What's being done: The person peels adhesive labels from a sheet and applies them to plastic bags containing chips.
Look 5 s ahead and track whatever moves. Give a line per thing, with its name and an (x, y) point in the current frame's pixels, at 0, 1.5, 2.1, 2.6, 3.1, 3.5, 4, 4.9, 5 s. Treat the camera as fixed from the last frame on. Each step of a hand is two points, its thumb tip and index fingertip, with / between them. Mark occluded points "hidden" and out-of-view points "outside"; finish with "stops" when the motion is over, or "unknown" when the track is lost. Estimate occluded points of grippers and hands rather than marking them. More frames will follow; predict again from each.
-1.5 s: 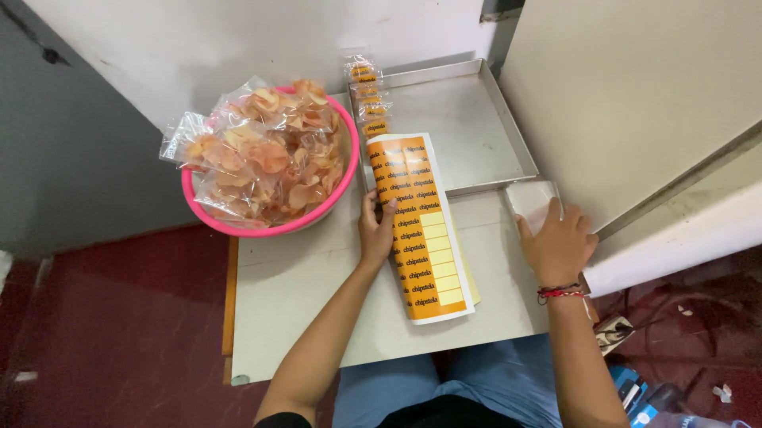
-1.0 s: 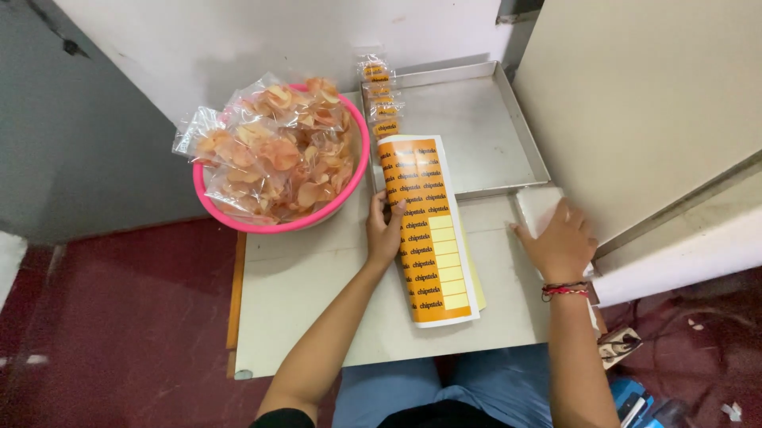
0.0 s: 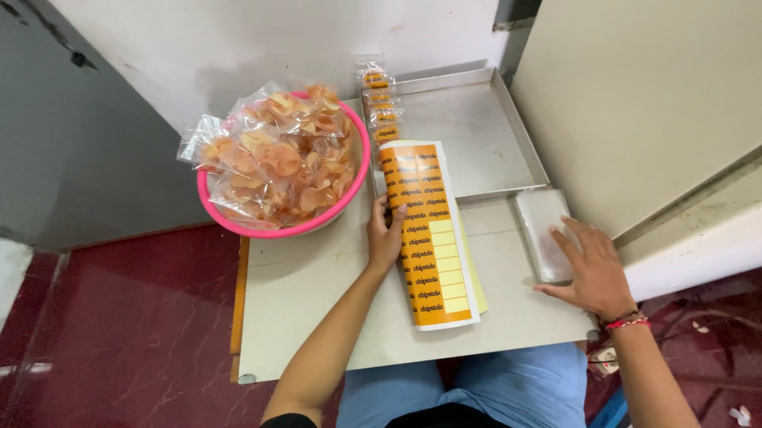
orange label sheet: (430, 235) (432, 214) (433, 207) (437, 192) (426, 113) (437, 120) (435, 125) (449, 126) (450, 127)
left hand: (405, 206)/(397, 196) (407, 207)/(383, 176) (443, 238)/(437, 206) (457, 224)/(433, 173) (466, 152)/(408, 90) (462, 158)/(428, 102) (447, 155)/(429, 104) (466, 164)/(449, 112) (466, 165)/(450, 114)
right hand: (533, 288)/(552, 229) (456, 208)/(454, 189) (460, 204)/(455, 189) (461, 192)/(457, 175) (448, 135)/(448, 108) (451, 154)/(446, 141) (450, 159)/(447, 153) (456, 156)/(459, 161) (459, 155)/(464, 160)

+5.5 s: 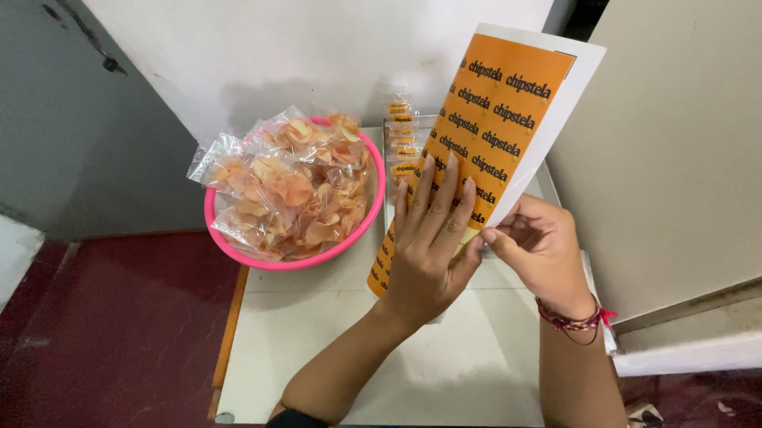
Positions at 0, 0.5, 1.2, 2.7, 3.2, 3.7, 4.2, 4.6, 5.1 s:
orange label sheet: (469, 190) (461, 193) (456, 197) (454, 203) (455, 202) (451, 214) (451, 227) (445, 265) (436, 282)
single orange chipstela label: hidden hidden hidden (459, 212) (452, 210) (431, 205) (434, 199) (441, 210) (412, 204)
left hand: (483, 232)/(474, 182) (477, 228)/(470, 175) (468, 226)/(472, 179) (467, 229)/(461, 181) (457, 218)/(450, 215) (441, 203)/(438, 211) (422, 196)/(423, 204) (444, 224)/(423, 221) (419, 234)/(413, 242)
right hand: (474, 231)/(478, 228) (476, 221)/(468, 222) (476, 218)/(466, 225) (478, 225)/(469, 234) (478, 223)/(470, 234) (482, 220)/(473, 229) (487, 212)/(480, 219) (454, 223)/(455, 222) (436, 234)/(447, 237)

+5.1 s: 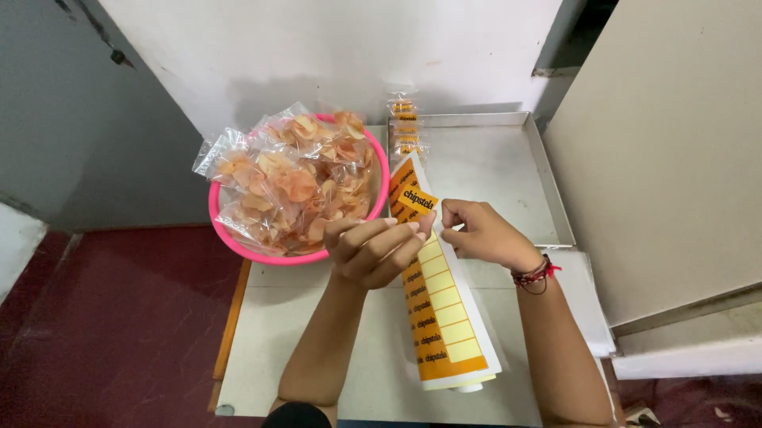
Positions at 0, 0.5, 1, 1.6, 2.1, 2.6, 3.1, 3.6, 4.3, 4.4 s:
single orange chipstela label: (418, 199) (435, 212) (444, 211) (449, 209) (471, 192) (473, 192) (481, 190) (461, 156) (496, 142) (499, 141)
small clear bag of chips: (296, 184) (296, 184) (296, 184) (296, 184) (294, 184) (292, 184) (303, 184) (432, 213) (459, 192) (458, 190)
left hand: (424, 228)/(418, 237) (434, 234)/(436, 252) (452, 229)/(443, 249) (461, 227)/(444, 246) (352, 159)/(299, 149) (279, 195)/(262, 203) (280, 170)/(271, 171) (416, 185)/(409, 175) (443, 196)/(426, 158) (452, 198)/(450, 163)
right hand: (439, 230)/(451, 234) (450, 241)/(455, 236) (463, 209)/(458, 219) (463, 209)/(462, 217) (489, 191)/(489, 201) (489, 196)/(491, 202) (496, 197)/(496, 199) (454, 217)/(471, 160) (480, 193)/(510, 150) (478, 193)/(511, 149)

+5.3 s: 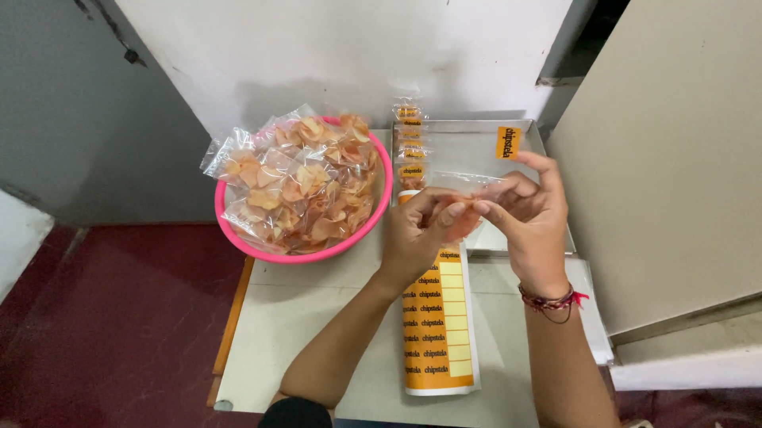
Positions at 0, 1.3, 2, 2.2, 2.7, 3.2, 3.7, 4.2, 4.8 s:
single orange chipstela label: (508, 143) (483, 207) (474, 216) (474, 216) (477, 213) stops
small clear bag of chips: (462, 210) (469, 215) (470, 220) (469, 221) (473, 220) stops
left hand: (464, 201)/(469, 197) (443, 197)/(474, 194) (449, 200)/(481, 200) (449, 203)/(480, 202) (458, 209)/(481, 201) (468, 210)/(479, 212) (466, 207)/(478, 215) (470, 209)/(480, 216) (459, 208)/(471, 218)
right hand: (474, 202)/(515, 154) (500, 197)/(502, 211) (488, 206)/(492, 217) (487, 205)/(491, 218) (492, 203)/(496, 216) (495, 200)/(496, 214) (495, 203)/(498, 217) (496, 204)/(500, 220) (479, 214)/(493, 217)

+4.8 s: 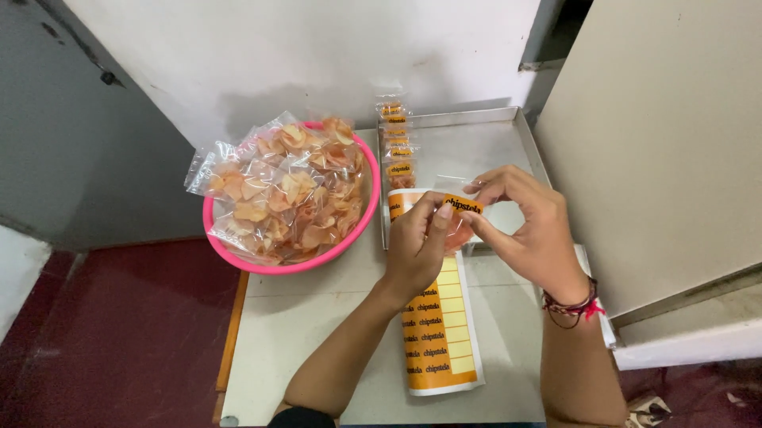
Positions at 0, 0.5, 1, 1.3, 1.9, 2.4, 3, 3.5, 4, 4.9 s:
single orange chipstela label: (463, 206) (463, 205) (459, 205) (457, 204) (457, 205) (453, 210) (453, 218) (453, 219) (459, 220) (459, 205)
left hand: (442, 206)/(456, 214) (440, 208)/(454, 214) (442, 207)/(453, 209) (436, 202)/(453, 211) (434, 198)/(456, 213) (448, 202)/(445, 194) (457, 209)/(453, 207) (453, 211)/(450, 209) (455, 216)/(453, 211) (458, 221)/(448, 192)
right hand: (463, 211)/(476, 212) (466, 207)/(484, 207) (469, 202)/(481, 206) (464, 201)/(495, 189) (464, 194)/(473, 198) (458, 198)/(462, 202) (455, 214)/(463, 215) (453, 215)/(466, 222) (459, 215)/(472, 224) (464, 213)/(471, 199)

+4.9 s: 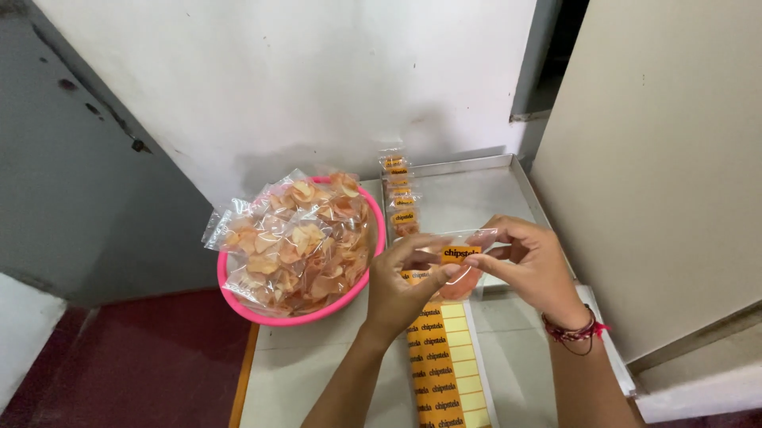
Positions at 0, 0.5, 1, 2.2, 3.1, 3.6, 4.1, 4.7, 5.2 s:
single orange chipstela label: (460, 253) (455, 249) (455, 251) (449, 252) (454, 262) (451, 265) (450, 268) (448, 272) (451, 257)
small clear bag of chips: (457, 264) (452, 262) (452, 265) (444, 262) (451, 272) (449, 274) (445, 280) (444, 283) (449, 268)
left hand: (460, 269)/(448, 241) (449, 256)/(447, 249) (447, 258)/(445, 251) (453, 257)/(439, 235) (448, 255)/(447, 256) (443, 256)/(445, 259) (450, 263)/(447, 258) (452, 266)/(450, 263) (451, 264)/(442, 261)
right hand: (465, 260)/(471, 247) (460, 260)/(467, 243) (462, 260)/(463, 244) (473, 256)/(463, 250) (465, 254)/(469, 261) (462, 259)/(466, 266) (457, 262)/(456, 266) (456, 265)/(459, 276) (464, 254)/(463, 249)

